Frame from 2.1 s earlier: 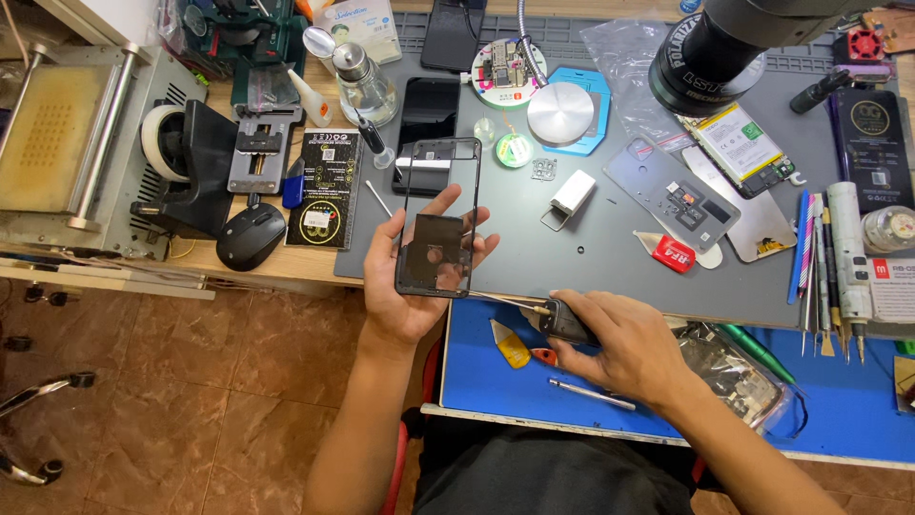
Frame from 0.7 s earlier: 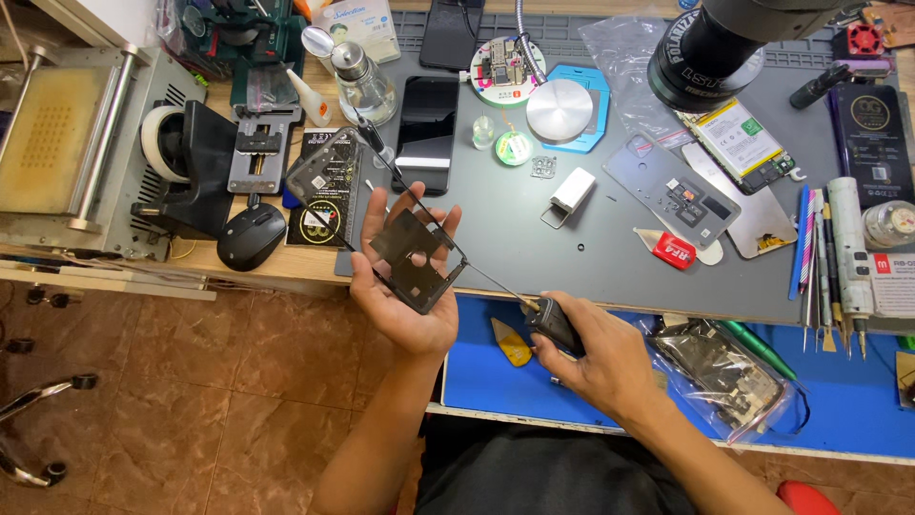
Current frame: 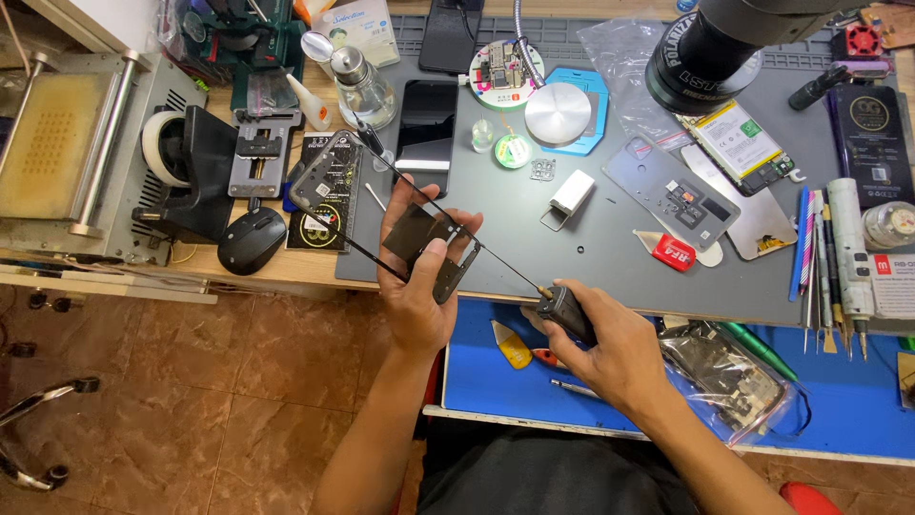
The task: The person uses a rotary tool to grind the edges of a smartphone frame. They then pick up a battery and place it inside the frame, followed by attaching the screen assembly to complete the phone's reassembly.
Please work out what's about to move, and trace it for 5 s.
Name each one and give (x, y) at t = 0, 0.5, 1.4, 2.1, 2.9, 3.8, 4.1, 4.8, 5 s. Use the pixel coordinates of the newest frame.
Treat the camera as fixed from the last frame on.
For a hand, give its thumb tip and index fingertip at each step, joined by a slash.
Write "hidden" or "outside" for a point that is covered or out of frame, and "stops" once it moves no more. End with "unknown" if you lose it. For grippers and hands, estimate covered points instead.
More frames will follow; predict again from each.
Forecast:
black smartphone frame: (383, 216) (383, 214) (383, 217) (386, 219) (416, 210) (448, 210) (448, 210) stops
black rotary tool with thin metal bit: (568, 315) (562, 319) (559, 321) (558, 325) (573, 321) (566, 327) (557, 333) (563, 326) (563, 326)
left hand: (442, 245)/(406, 183) (437, 242)/(402, 182) (441, 244)/(404, 183) (442, 244)/(405, 183) (399, 230)/(445, 185) (397, 211)/(473, 201) (398, 210)/(473, 198) stops
right hand: (547, 326)/(559, 281) (544, 329)/(553, 288) (541, 334)/(549, 291) (537, 335)/(547, 293) (552, 334)/(559, 293) (548, 344)/(554, 300) (542, 348)/(542, 307) stops

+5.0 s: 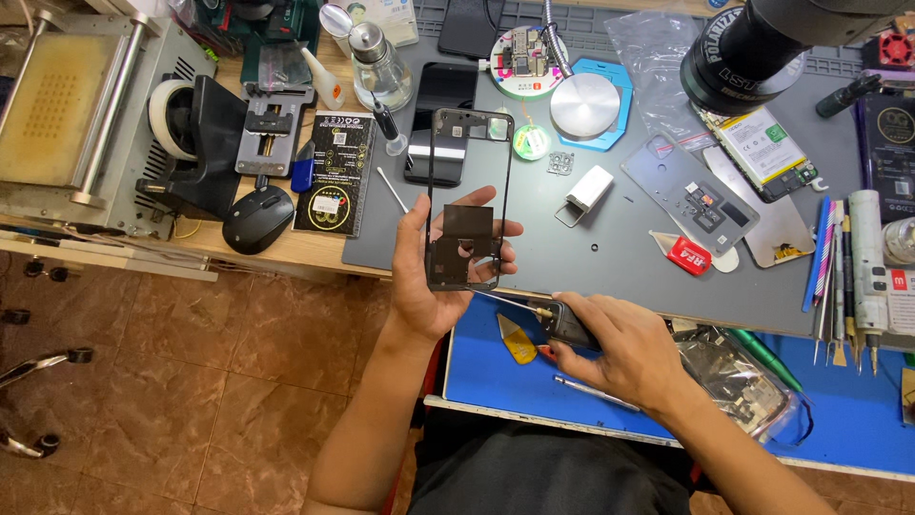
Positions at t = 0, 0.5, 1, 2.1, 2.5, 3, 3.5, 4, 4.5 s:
black smartphone frame: (470, 200) (478, 203) (517, 273) (487, 209) (480, 201) (485, 188) (473, 181) (487, 198) (484, 197)
black rotary tool with thin metal bit: (572, 323) (564, 326) (654, 287) (577, 280) (565, 287) (556, 298) (615, 305) (610, 307) (605, 312)
left hand: (418, 198)/(492, 187) (431, 202)/(502, 193) (482, 253)/(544, 269) (510, 249)/(507, 184) (529, 252)/(512, 182) (519, 244)/(519, 187) (487, 245)/(509, 195) (485, 261)/(519, 218) (484, 261)/(515, 215)
right hand: (553, 340)/(556, 298) (545, 345)/(548, 300) (606, 300)/(637, 257) (542, 271)/(555, 263) (532, 279)/(552, 271) (524, 309)/(536, 280) (596, 322)/(605, 270) (592, 325)/(596, 274) (589, 333)/(590, 279)

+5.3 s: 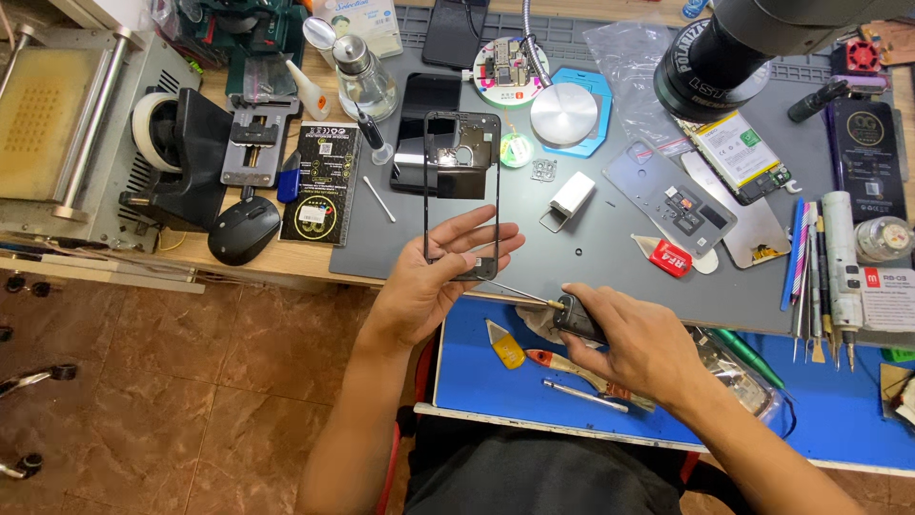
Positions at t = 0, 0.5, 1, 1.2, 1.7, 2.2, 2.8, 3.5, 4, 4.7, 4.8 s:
black smartphone frame: (462, 196) (472, 201) (477, 204) (479, 204) (473, 203) (469, 199) (476, 203) (477, 203) (478, 204) stops
black rotary tool with thin metal bit: (580, 318) (579, 319) (581, 318) (576, 316) (565, 314) (564, 314) (559, 313) (556, 314) (545, 317) stops
left hand: (475, 262)/(494, 208) (474, 269)/(497, 215) (474, 274)/(498, 219) (477, 274)/(501, 219) (475, 270)/(496, 215) (477, 262)/(494, 208) (415, 207)/(502, 212) (418, 206)/(502, 215) (421, 210)/(502, 214) (437, 214)/(501, 221) (440, 215)/(501, 223)
right hand: (566, 340)/(566, 289) (565, 338)/(564, 289) (567, 341)/(566, 290) (564, 337)/(562, 288) (552, 333)/(550, 285) (547, 332)/(548, 286) (544, 333)/(543, 284) (541, 333)/(539, 287) (529, 336)/(526, 290) (530, 329)/(529, 282) (530, 329)/(530, 282)

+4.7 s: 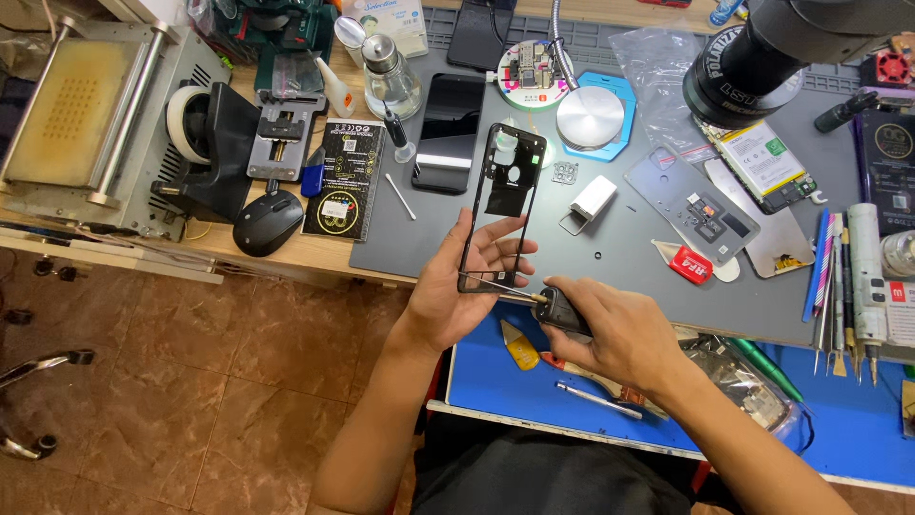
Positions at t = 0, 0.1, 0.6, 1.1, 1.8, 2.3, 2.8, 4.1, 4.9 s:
left hand: (459, 212)/(522, 221) (461, 212)/(522, 222) (460, 210)/(518, 220) (443, 203)/(510, 211) (450, 206)/(517, 216) (452, 207)/(516, 217) (450, 208)/(516, 217) (436, 204)/(518, 208) (441, 207)/(517, 201)

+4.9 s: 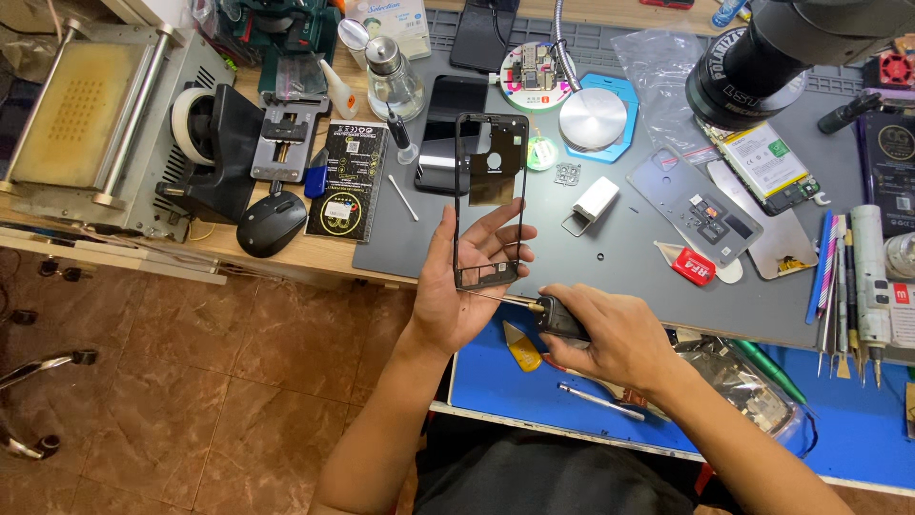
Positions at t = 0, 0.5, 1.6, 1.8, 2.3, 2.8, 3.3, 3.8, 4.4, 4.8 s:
black smartphone frame: (490, 202) (497, 203) (503, 214) stops
black rotary tool with thin metal bit: (563, 319) (564, 315) (576, 299) (580, 294) (576, 301) stops
left hand: (444, 208)/(520, 202) (450, 210)/(523, 204) (471, 220)/(523, 217) (474, 224)/(530, 227) (476, 221)/(529, 229) (469, 219)/(522, 225) (470, 218)/(524, 225) stops
right hand: (545, 334)/(543, 292) (547, 333)/(544, 289) (555, 316)/(561, 274) (562, 309)/(568, 266) (556, 316)/(561, 274) (551, 326)/(554, 283) stops

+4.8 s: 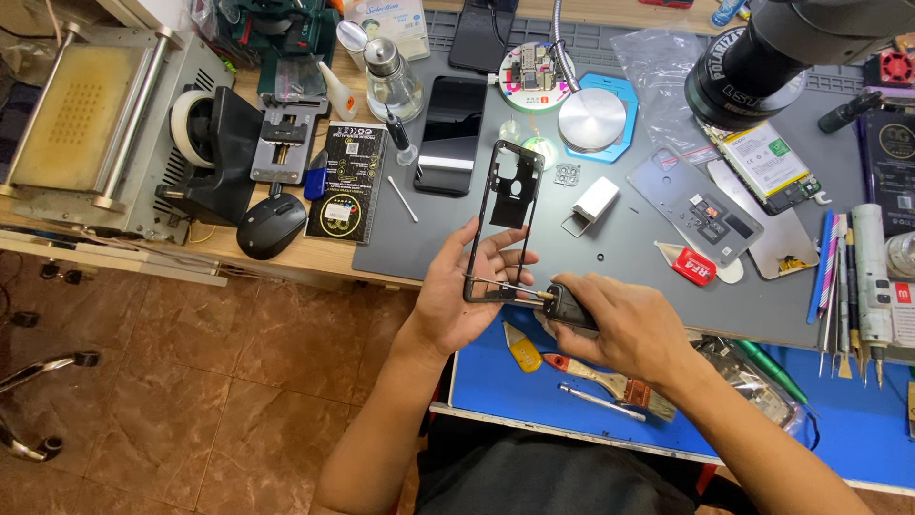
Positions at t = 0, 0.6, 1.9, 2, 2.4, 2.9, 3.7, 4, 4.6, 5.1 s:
black smartphone frame: (503, 222) (495, 219) (483, 214) (477, 213) (482, 232) stops
black rotary tool with thin metal bit: (570, 308) (566, 313) (588, 315) (604, 310) (636, 308) (662, 331) (661, 350) (657, 362) hidden hidden
left hand: (468, 221)/(527, 233) (453, 216)/(523, 226) (444, 212)/(492, 217) (438, 209)/(475, 215) (451, 220)/(458, 208) (596, 325)/(596, 293) (664, 284)/(673, 315) (679, 288)/(678, 334) (706, 353)/(697, 395) (719, 356)/(719, 383)
right hand: (551, 326)/(557, 283) (548, 332)/(552, 289) (570, 334)/(568, 287) (583, 331)/(587, 280) (614, 322)/(623, 275) (631, 349)/(651, 302) (663, 365)/(628, 333) (645, 366)/(624, 349) (722, 380)/(717, 342) (734, 364)/(732, 348)

